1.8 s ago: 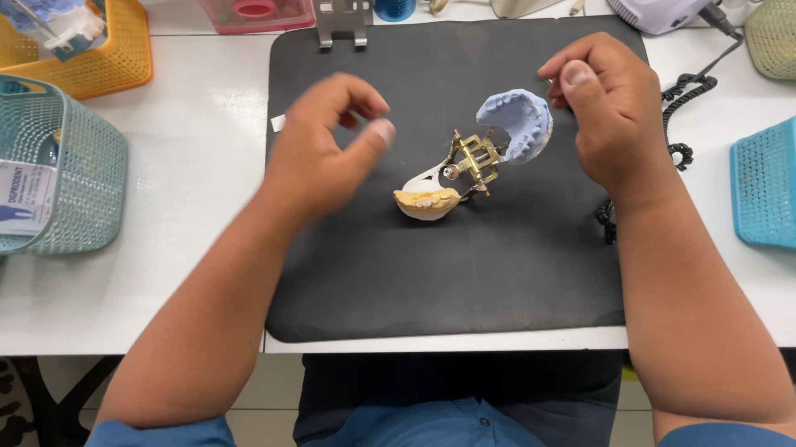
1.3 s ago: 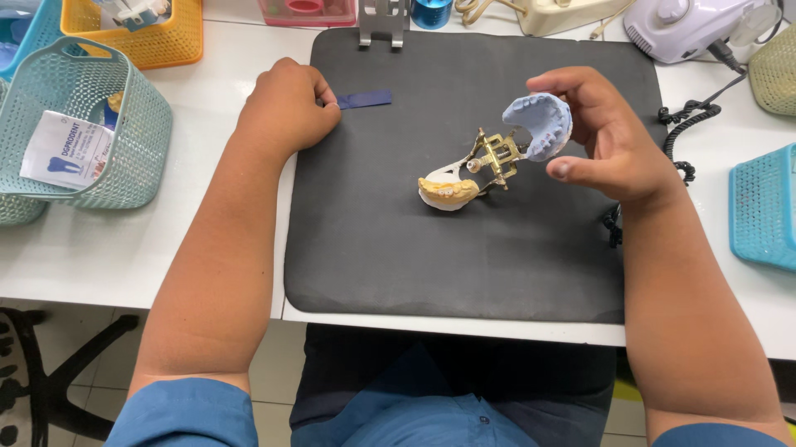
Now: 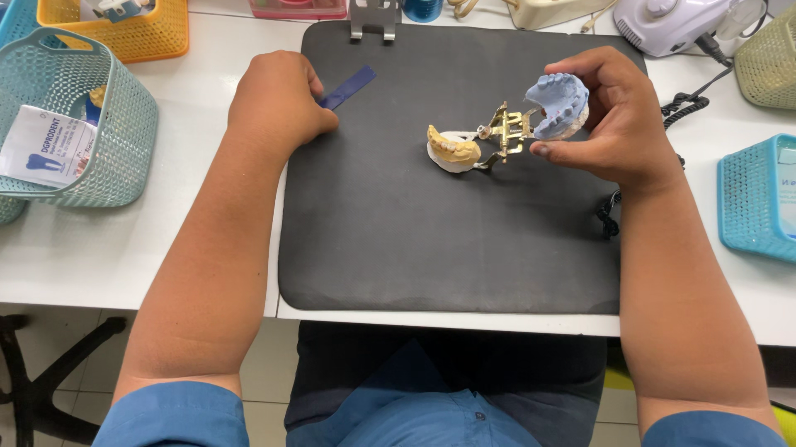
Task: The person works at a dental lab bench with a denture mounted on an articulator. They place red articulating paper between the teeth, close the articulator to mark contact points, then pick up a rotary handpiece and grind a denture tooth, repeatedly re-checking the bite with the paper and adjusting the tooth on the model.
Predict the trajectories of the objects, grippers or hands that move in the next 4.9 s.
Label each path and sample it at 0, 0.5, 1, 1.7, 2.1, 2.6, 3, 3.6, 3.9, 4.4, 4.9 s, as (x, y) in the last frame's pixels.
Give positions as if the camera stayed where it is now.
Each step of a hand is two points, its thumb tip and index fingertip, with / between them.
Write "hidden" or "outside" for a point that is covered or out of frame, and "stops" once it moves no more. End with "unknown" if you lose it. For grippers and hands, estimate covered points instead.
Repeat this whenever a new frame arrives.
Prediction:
brass articulator with blue and yellow dental casts: (507, 130) (509, 133) (504, 128) (475, 124) (472, 125) (466, 128) (461, 134) (462, 129) stops
red and blue articulating paper strip: (342, 92) (374, 76) (438, 141) (439, 147) (440, 153) (437, 156) stops
left hand: (324, 126)/(311, 103) (350, 110)/(348, 98) (423, 171)/(427, 166) (422, 166)/(420, 158) (430, 168)/(430, 156) (423, 159)/(423, 152) (423, 157)/(413, 139) (421, 156)/(407, 134) stops
right hand: (535, 150)/(554, 79) (539, 152)/(557, 82) (527, 148)/(535, 60) (476, 146)/(499, 72) (469, 140)/(479, 77) (460, 146)/(457, 86) (457, 148)/(448, 94) (460, 143)/(449, 91) (462, 143)/(451, 89) (462, 138)/(455, 82) (464, 137)/(458, 82)

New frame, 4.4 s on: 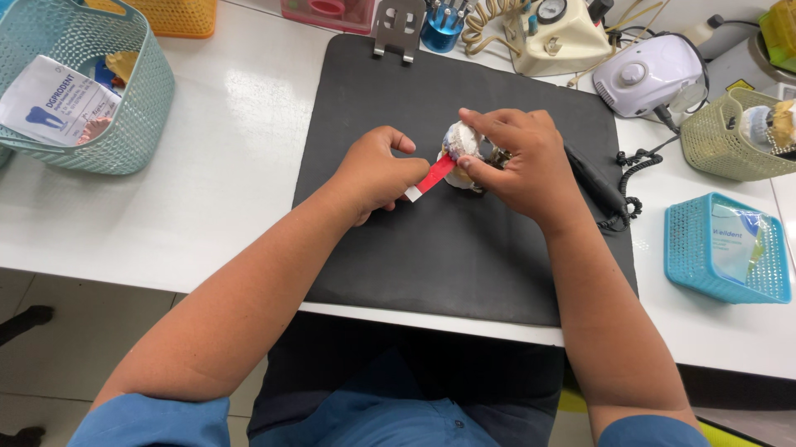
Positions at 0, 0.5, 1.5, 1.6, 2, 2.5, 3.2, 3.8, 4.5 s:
red and blue articulating paper strip: (433, 176) (435, 176) (438, 170) (440, 170) (445, 169) (446, 171) (447, 170) (455, 167) (455, 163)
left hand: (421, 170)/(411, 151) (422, 172)/(413, 148) (425, 166)/(418, 142) (426, 167)/(418, 143) (431, 167)/(424, 141) (434, 165)/(420, 138) (440, 161)/(424, 132) (448, 159)/(429, 130) (451, 154)/(431, 128)
right hand: (465, 162)/(466, 112) (467, 161)/(469, 112) (468, 162)/(466, 113) (473, 158)/(475, 108) (476, 156)/(478, 108) (472, 162)/(472, 113) (470, 164)/(467, 118) (474, 162)/(476, 114) (477, 160)/(483, 116)

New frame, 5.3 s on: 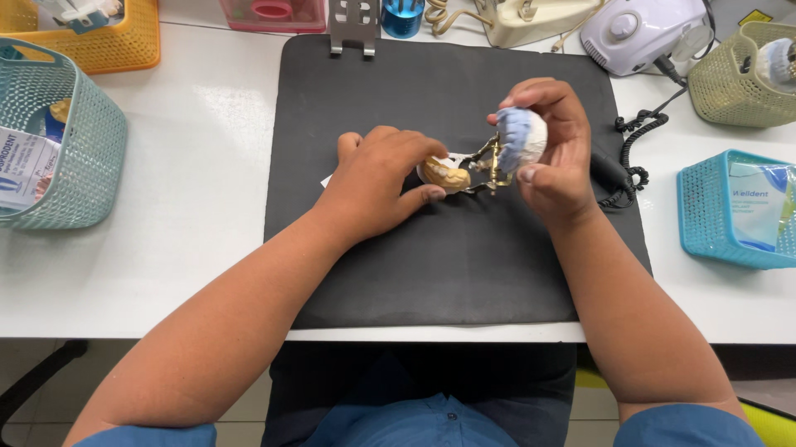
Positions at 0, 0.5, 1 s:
left hand: (437, 194)/(440, 158) (434, 201)/(422, 178) (436, 218)/(426, 200)
right hand: (521, 168)/(523, 108) (554, 154)/(545, 101) (567, 155)/(554, 105)

